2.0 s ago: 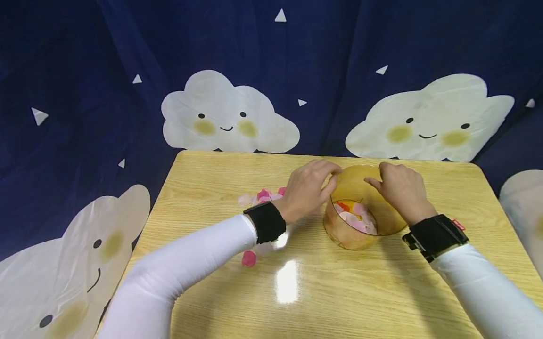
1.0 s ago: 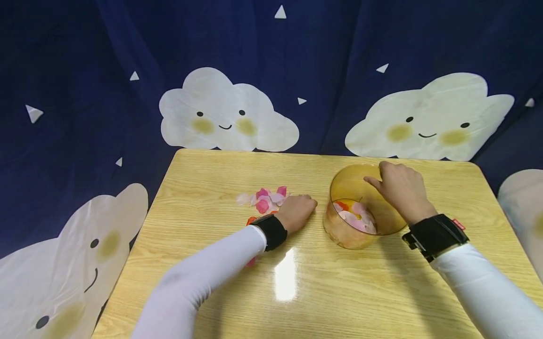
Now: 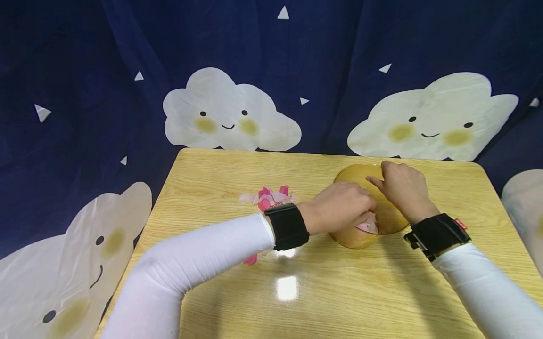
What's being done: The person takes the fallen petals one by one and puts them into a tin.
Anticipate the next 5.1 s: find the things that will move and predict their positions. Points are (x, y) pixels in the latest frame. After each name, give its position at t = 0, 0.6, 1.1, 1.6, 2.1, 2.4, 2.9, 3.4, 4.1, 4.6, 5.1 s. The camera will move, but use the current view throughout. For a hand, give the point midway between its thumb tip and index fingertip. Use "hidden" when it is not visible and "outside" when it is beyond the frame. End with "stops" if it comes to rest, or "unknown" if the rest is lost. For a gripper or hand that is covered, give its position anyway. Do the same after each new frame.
left hand: (370, 214) (343, 199) (274, 218) (228, 259) (225, 260) (228, 254) (256, 215) (318, 182) (357, 213) (307, 190) (262, 220)

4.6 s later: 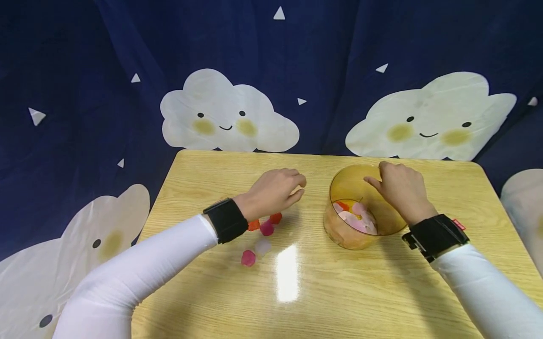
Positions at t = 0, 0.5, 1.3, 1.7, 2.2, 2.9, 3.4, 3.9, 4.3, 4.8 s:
orange-red petal: (254, 225) (254, 225) (311, 197) (347, 180) (366, 210) (359, 225) stops
bright pink petal: (267, 229) (267, 229) (267, 229) (267, 229) (267, 229) (267, 229) (268, 228) (286, 212) (302, 196) (355, 205)
orange-red petal: (276, 218) (276, 218) (276, 218) (276, 218) (276, 218) (276, 218) (276, 218) (277, 214) (286, 213) (286, 213)
left hand: (305, 191) (260, 221) (281, 197) (345, 184) (362, 209) (275, 210) (268, 229) (270, 218) (303, 192) (352, 199)

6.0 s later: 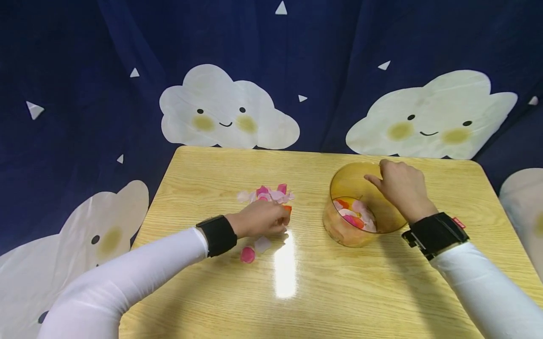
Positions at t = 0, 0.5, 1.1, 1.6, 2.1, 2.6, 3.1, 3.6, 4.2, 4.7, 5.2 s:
whitish petal: (262, 244) (265, 245) (308, 224) (358, 199) (358, 207) hidden hidden hidden hidden hidden hidden
round pink petal: (247, 254) (247, 254) (247, 254) (247, 254) (247, 254) (247, 254) (247, 254) (250, 251) (291, 209) (348, 186) (363, 207)
left hand: (286, 229) (265, 243) (311, 205) (358, 195) (356, 206) (324, 195) (263, 237) (251, 246) (290, 214) (346, 193) (361, 210)

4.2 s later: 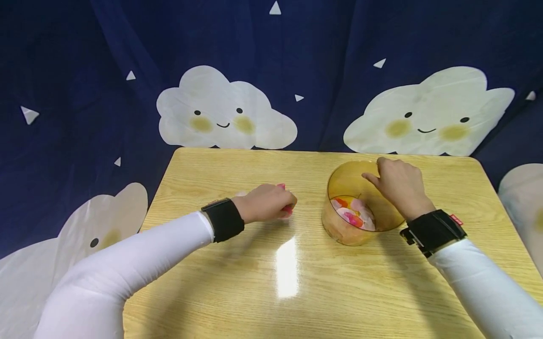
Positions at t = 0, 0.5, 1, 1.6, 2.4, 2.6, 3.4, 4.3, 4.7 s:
round pink petal: (288, 209) (343, 185) (359, 205) hidden hidden hidden hidden hidden hidden
left hand: (288, 213) (343, 192) (358, 208) (337, 183) (283, 192) (282, 195) (285, 185) (355, 212) (318, 174)

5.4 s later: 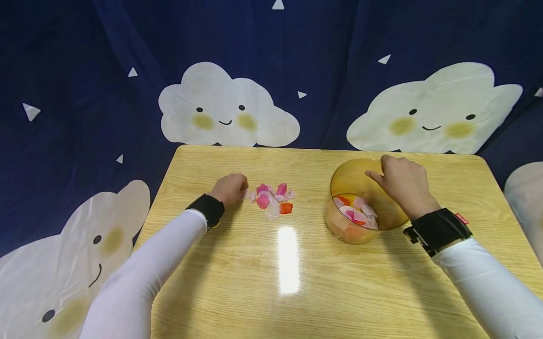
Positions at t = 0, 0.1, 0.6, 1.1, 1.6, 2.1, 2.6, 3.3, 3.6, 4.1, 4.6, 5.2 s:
pale pink petal: (246, 193) (245, 194) (285, 157) hidden hidden hidden hidden hidden hidden hidden hidden hidden
pale pink petal: (252, 196) (252, 196) (252, 196) (252, 196) (252, 195) (252, 193) (252, 192) (332, 171) (362, 201) hidden hidden hidden
left hand: (246, 191) (246, 191) (288, 157) (352, 203) (341, 178) (267, 181) (253, 190) (332, 172) (357, 199) (355, 200) (285, 179) (264, 201)

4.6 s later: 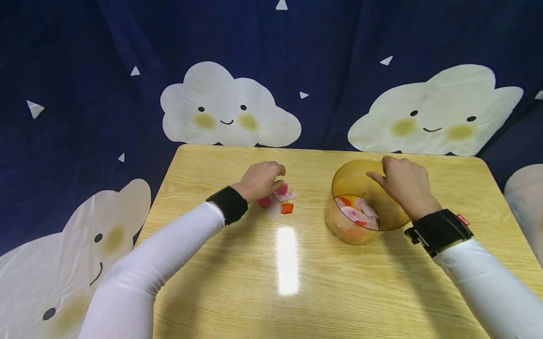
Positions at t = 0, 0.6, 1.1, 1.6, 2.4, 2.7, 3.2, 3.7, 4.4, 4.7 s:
rose pink petal: (264, 202) (264, 198) (284, 186) (363, 206) (359, 203) hidden hidden hidden hidden hidden
magenta petal: (263, 188) (263, 188) (263, 188) (263, 188) (264, 188) (264, 187) (261, 185) (324, 169) hidden hidden
left hand: (286, 179) (265, 200) (291, 185) (364, 205) (290, 168) (266, 184) (260, 183) (323, 171) (366, 213) (358, 193)

